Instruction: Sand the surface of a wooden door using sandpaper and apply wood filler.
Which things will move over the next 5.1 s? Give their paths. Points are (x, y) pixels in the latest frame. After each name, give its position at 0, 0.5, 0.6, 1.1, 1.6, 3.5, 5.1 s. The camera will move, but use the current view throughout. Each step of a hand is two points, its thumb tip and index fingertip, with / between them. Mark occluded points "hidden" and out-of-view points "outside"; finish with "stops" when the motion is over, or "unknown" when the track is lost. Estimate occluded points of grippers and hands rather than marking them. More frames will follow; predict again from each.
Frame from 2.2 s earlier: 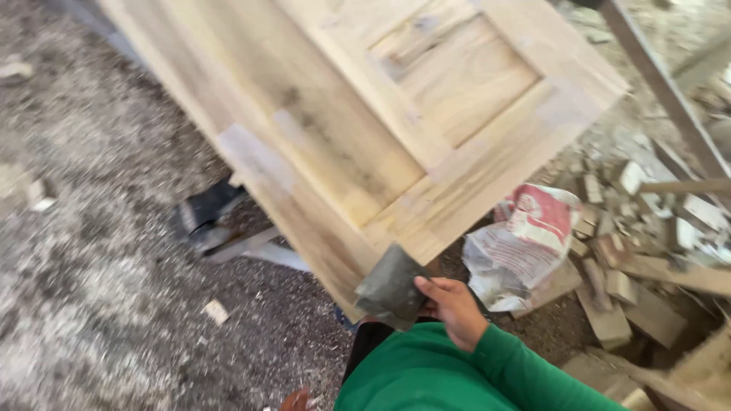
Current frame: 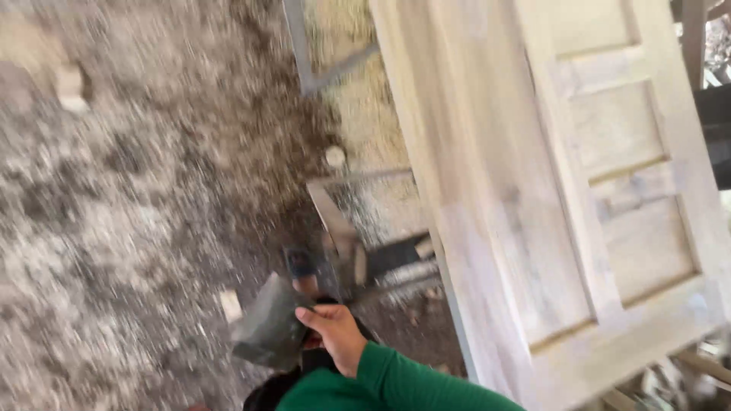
dark metal putty scraper: (272, 322) (243, 158) (228, 139) outside outside outside hidden
grey metal putty scraper: (270, 336) (235, 167) (219, 147) outside outside outside hidden
right hand: (301, 316)/(301, 332) (275, 158)/(265, 172) (262, 141)/(254, 153) (194, 8)/(181, 19) outside outside unknown

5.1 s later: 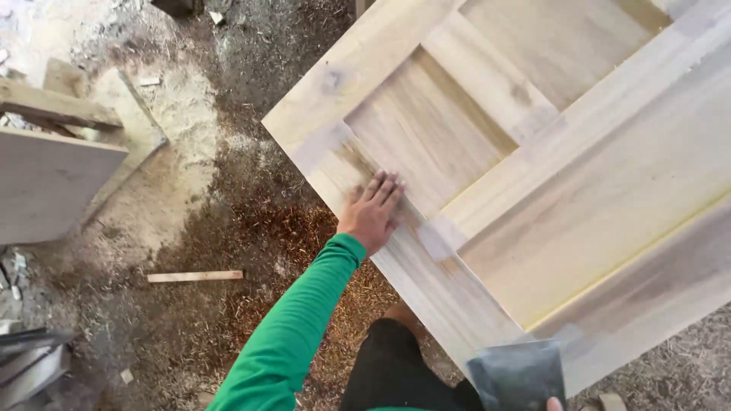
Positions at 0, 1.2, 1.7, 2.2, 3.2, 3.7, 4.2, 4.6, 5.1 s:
dark metal putty scraper: hidden hidden (451, 335) (430, 306) (418, 313) (398, 338) (381, 359) (387, 350) (390, 352)
grey metal putty scraper: hidden hidden (435, 334) (417, 304) (408, 309) (388, 332) (371, 352) (377, 346) (379, 348)
left hand: (401, 212)/(401, 177) (362, 89)/(373, 60) (359, 90)/(370, 58) (359, 90)/(373, 52) (514, 31)/(519, 9) (580, 8)/outside (504, 76)/(520, 57) (489, 137)/(518, 91) (460, 95)/(474, 52)

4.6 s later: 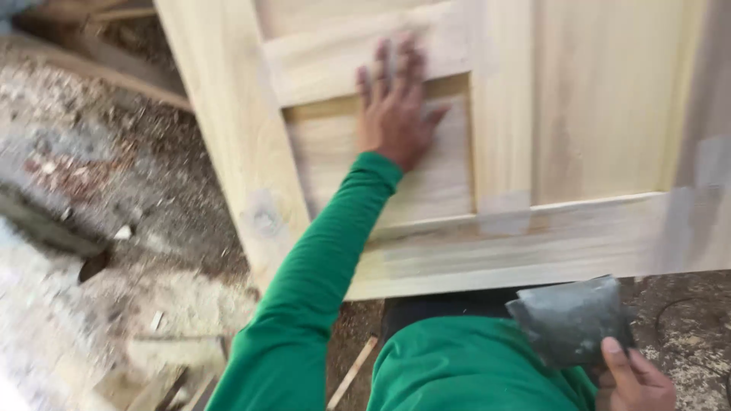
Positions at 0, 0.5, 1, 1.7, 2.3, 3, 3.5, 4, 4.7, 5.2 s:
dark metal putty scraper: (574, 322) (576, 318) (581, 316) (571, 304) outside outside outside outside outside outside
grey metal putty scraper: (563, 328) (563, 324) (572, 302) (716, 328) (615, 355) outside outside outside outside outside
left hand: (450, 104)/(424, 40) (382, 108)/(347, 64) (467, 215)/(476, 225) (559, 321)/(551, 285) outside outside outside outside outside outside
right hand: (609, 349)/(601, 347) (609, 345)/(598, 352) (633, 342)/(605, 324) outside (617, 360)/(621, 335) outside outside outside outside outside

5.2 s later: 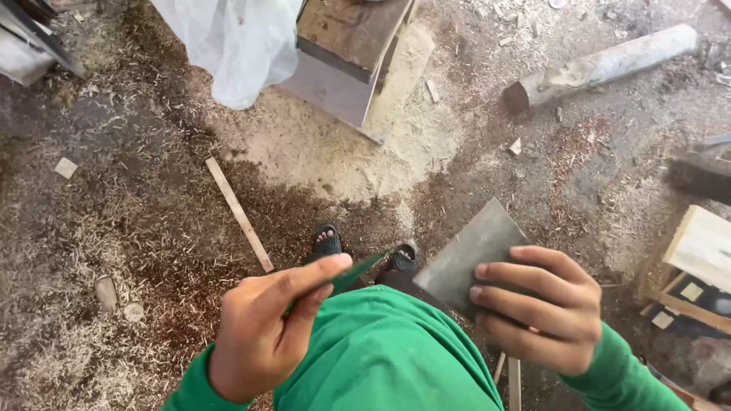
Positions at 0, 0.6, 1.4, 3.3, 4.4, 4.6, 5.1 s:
dark metal putty scraper: (352, 274) (381, 355) (390, 384) (359, 271) (298, 229) (365, 187) (287, 23)
grey metal putty scraper: (480, 263) (529, 318) (575, 340) (552, 349) hidden hidden hidden
left hand: (329, 287)/(337, 258) (369, 395)/(407, 371) outside/(396, 390) (331, 307)/(355, 274) (254, 248)/(323, 223) (303, 232)/(354, 179) (251, 67)/(292, 4)
right hand: (477, 311)/(484, 314) (524, 363)/(533, 362) (575, 404)/(520, 409) (572, 395)/(537, 396) unknown

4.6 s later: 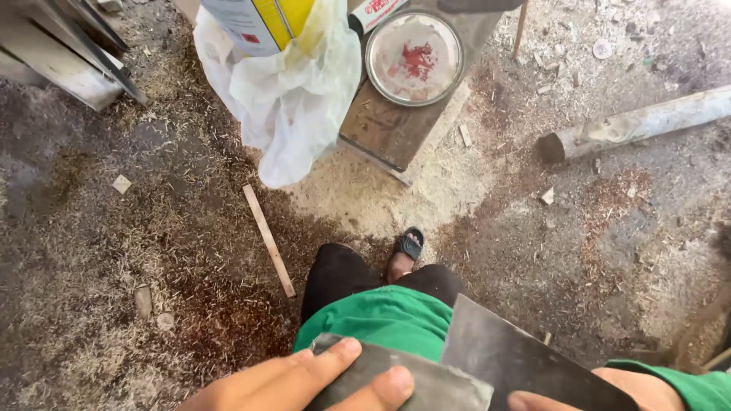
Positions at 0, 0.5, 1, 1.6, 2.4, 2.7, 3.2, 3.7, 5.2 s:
dark metal putty scraper: (405, 379) (353, 258) (279, 175) (293, 136) (304, 203) (334, 228) (366, 258) (350, 262) (284, 209)
grey metal putty scraper: hidden hidden hidden (410, 284) (344, 303) (342, 274) (543, 184) (448, 228) (306, 284)
left hand: outside/(396, 376) (321, 289)/(361, 253) (286, 175)/(304, 142) (238, 116)/(301, 155) (276, 140)/(322, 171) (336, 204)/(358, 232) (341, 215)/(348, 193) (349, 221)/(360, 191) (289, 161)/(309, 175)

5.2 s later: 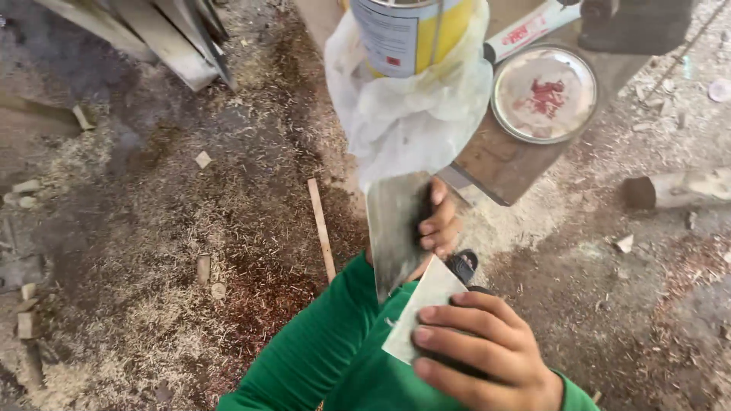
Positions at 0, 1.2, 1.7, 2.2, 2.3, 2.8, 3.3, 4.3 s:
dark metal putty scraper: (396, 231) (472, 270) (460, 280) (465, 249) (462, 255) (447, 258) (446, 268) (363, 204)
grey metal putty scraper: (434, 320) (600, 223) (515, 304) (478, 362) (504, 272) (488, 259) (499, 218) hidden
left hand: (410, 186)/(427, 203) (453, 229)/(475, 229) (456, 242)/(465, 236) (457, 226)/(461, 210) (458, 230)/(463, 215) (441, 234)/(444, 224) (413, 250)/(424, 237) (338, 189)/(352, 184)
right hand: (451, 379)/(436, 365) (587, 209)/(636, 163) (502, 299)/(521, 267) (509, 353)/(510, 347) (514, 306)/(515, 302) (497, 280)/(502, 278) (519, 234)/(533, 220) outside

